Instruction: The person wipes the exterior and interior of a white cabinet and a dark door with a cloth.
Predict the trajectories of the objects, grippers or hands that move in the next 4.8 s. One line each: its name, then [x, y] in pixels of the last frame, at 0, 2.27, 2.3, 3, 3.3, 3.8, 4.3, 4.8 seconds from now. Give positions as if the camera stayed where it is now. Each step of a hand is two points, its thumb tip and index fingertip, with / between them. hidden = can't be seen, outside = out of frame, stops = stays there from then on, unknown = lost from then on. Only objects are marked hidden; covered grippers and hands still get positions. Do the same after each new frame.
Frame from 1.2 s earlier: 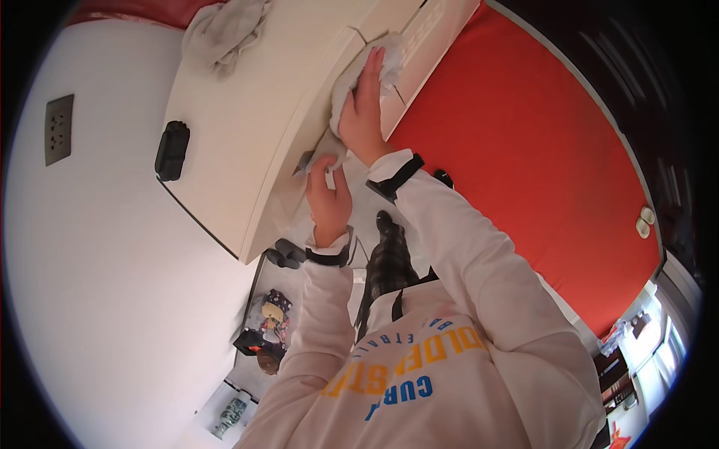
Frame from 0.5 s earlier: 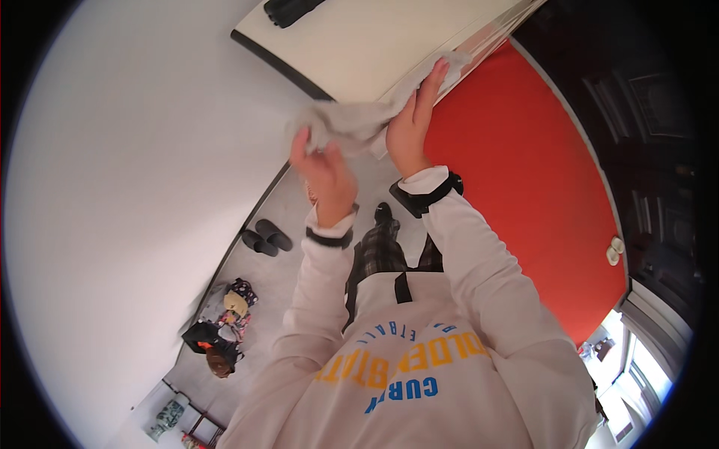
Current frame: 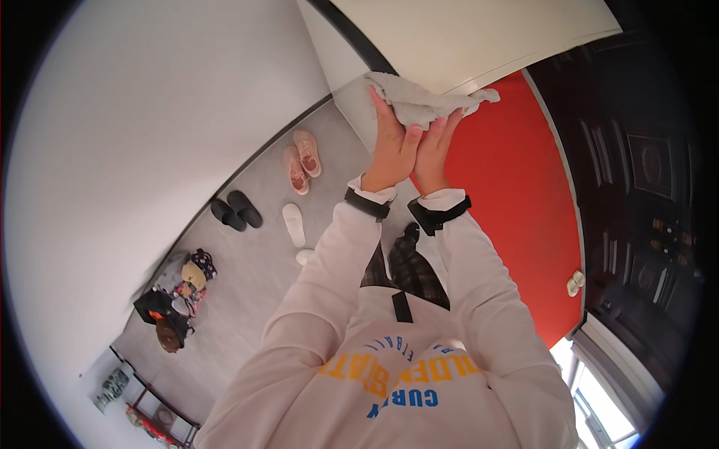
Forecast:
white cleaning cloth: [421, 101] [355, 143] [355, 143] [400, 132] [366, 144] [376, 143] [415, 113] [467, 85]
left hand: [416, 125]/[370, 89] [339, 154]/[334, 145] [334, 154]/[329, 146] [361, 160]/[362, 152] [346, 161]/[346, 152] [369, 166]/[376, 155] [400, 144]/[398, 129] [465, 108]/[462, 89]
right hand: [432, 116]/[468, 100] [375, 141]/[385, 130] [375, 141]/[385, 130] [428, 111]/[439, 104] [372, 134]/[380, 129] [384, 132]/[383, 130] [429, 102]/[422, 103] [463, 79]/[473, 72]

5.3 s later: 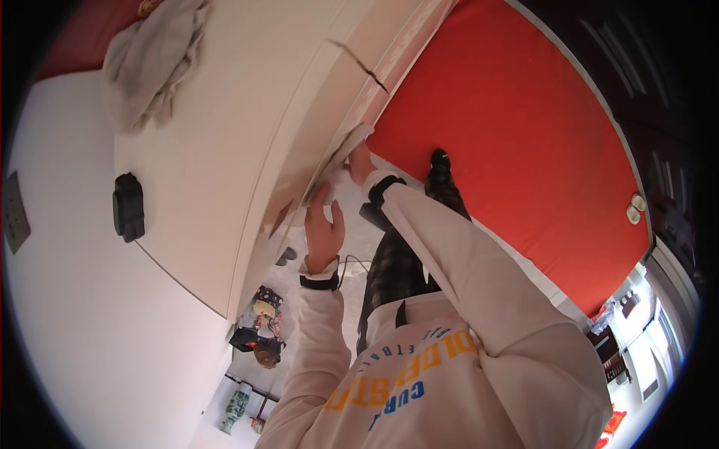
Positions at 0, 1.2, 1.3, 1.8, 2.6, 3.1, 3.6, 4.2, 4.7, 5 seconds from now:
white cleaning cloth: [338, 159] [412, 35] [409, 37] outside outside outside outside hidden hidden hidden
left hand: [334, 205]/[323, 187] [437, 35]/[427, 14] [434, 34]/[424, 14] [450, 13]/outside outside outside outside unknown
right hand: [354, 126]/[342, 130] [418, 32]/[399, 40] [412, 38]/[388, 48] outside outside outside outside unknown

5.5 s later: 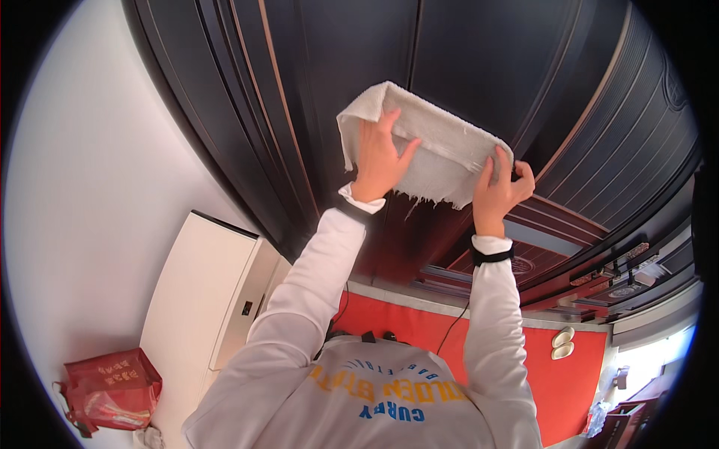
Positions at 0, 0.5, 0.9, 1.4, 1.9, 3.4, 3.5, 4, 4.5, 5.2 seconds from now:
white cleaning cloth: [427, 144] [404, 164] [381, 93] [422, 186] [431, 84] [410, 204] [405, 218] [393, 149] [334, 80] [317, 97]
left hand: [419, 143]/[394, 108] [386, 168]/[369, 135] [370, 95]/[329, 62] [408, 197]/[399, 171] [421, 96]/[387, 46] [408, 214]/[393, 193] [407, 232]/[383, 211] [382, 152]/[351, 121] [317, 80]/[297, 49] [311, 102]/[262, 86]
right hand: [491, 161]/[500, 147] [433, 170]/[466, 154] [398, 74]/[438, 43] [429, 181]/[462, 165] [459, 63]/[507, 40] [414, 211]/[411, 189] [414, 223]/[406, 204] [413, 146]/[430, 116] [342, 57]/[357, 17] [322, 84]/[324, 53]

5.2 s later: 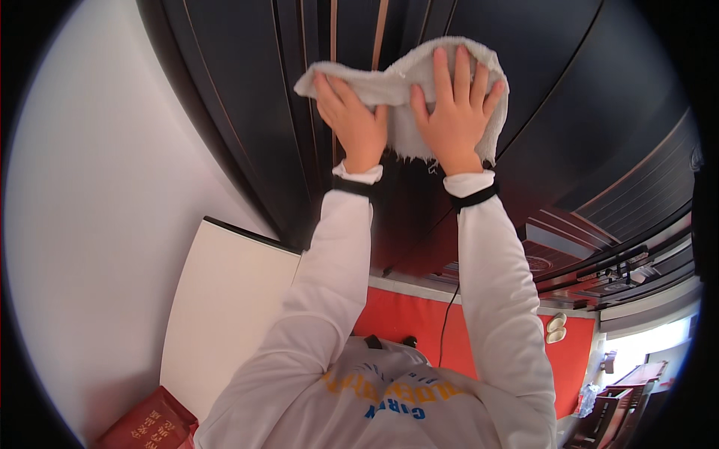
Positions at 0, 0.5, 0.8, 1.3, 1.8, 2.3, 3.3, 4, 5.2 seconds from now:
white cleaning cloth: [407, 99] [390, 176] [405, 128] [411, 150] [415, 175] [356, 120] [377, 112] [430, 172] [516, 181]
left hand: [384, 99]/[330, 71] [379, 178]/[340, 166] [384, 138]/[350, 99] [361, 140]/[329, 122] [366, 166]/[346, 152] [330, 110]/[273, 107] [381, 113]/[341, 84] [415, 179]/[386, 154] [503, 153]/[513, 126]
right hand: [418, 86]/[435, 52] [404, 181]/[402, 156] [433, 123]/[453, 90] [437, 144]/[449, 115] [440, 172]/[449, 145] [377, 124]/[377, 83] [418, 123]/[420, 85] [464, 173]/[473, 149] [532, 184]/[569, 166]

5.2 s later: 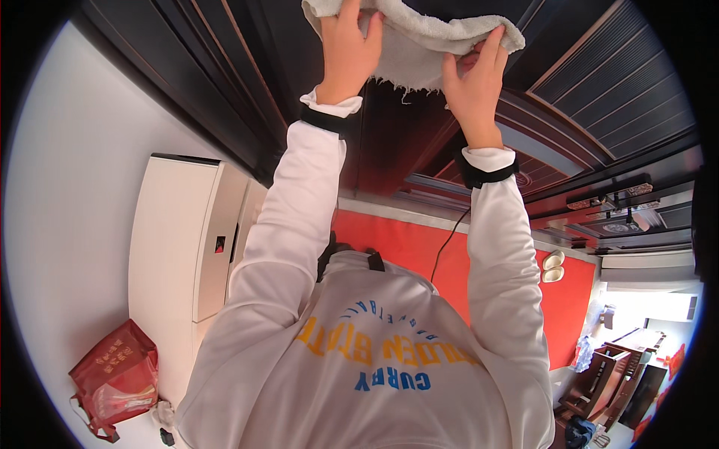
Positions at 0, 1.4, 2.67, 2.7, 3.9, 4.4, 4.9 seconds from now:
white cleaning cloth: [413, 43] [352, 138] [395, 46] [394, 46] [372, 104] [381, 133] [421, 156]
left hand: [377, 11]/outside [363, 137]/[332, 125] [352, 22]/[333, 4] [353, 23]/[334, 4] [359, 108]/[317, 89] [367, 137]/[332, 129] [423, 167]/[401, 167]
right hand: [454, 53]/[500, 25] [380, 148]/[379, 128] [453, 35]/[471, 15] [451, 35]/[468, 14] [394, 98]/[402, 79] [399, 129]/[398, 117] [429, 156]/[416, 146]

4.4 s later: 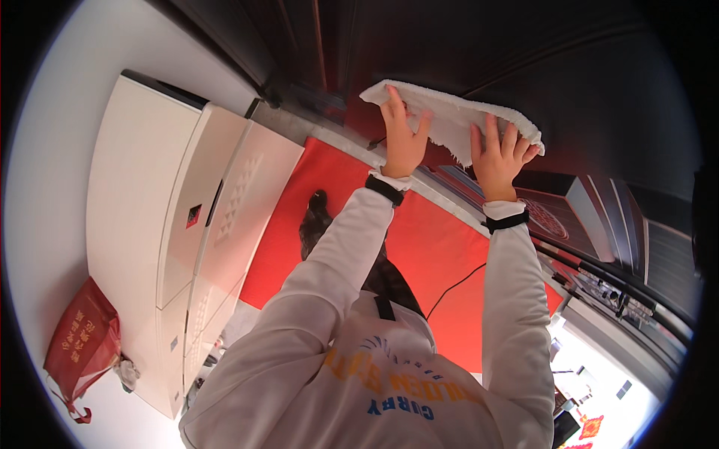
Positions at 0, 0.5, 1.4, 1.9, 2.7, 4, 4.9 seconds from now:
white cleaning cloth: [452, 120] [475, 155] [396, 102] [433, 136] [413, 134] [412, 128] [355, 112]
left hand: [430, 114]/[386, 84] [469, 165]/[442, 150] [381, 90]/[349, 63] [405, 126]/[396, 120] [395, 124]/[393, 115] [381, 110]/[371, 108] [355, 96]/[335, 95]
right hand: [476, 125]/[484, 113] [487, 165]/[480, 149] [423, 142]/[441, 117] [451, 159]/[464, 143] [431, 148]/[432, 136] [435, 151]/[436, 137] [372, 132]/[369, 122]

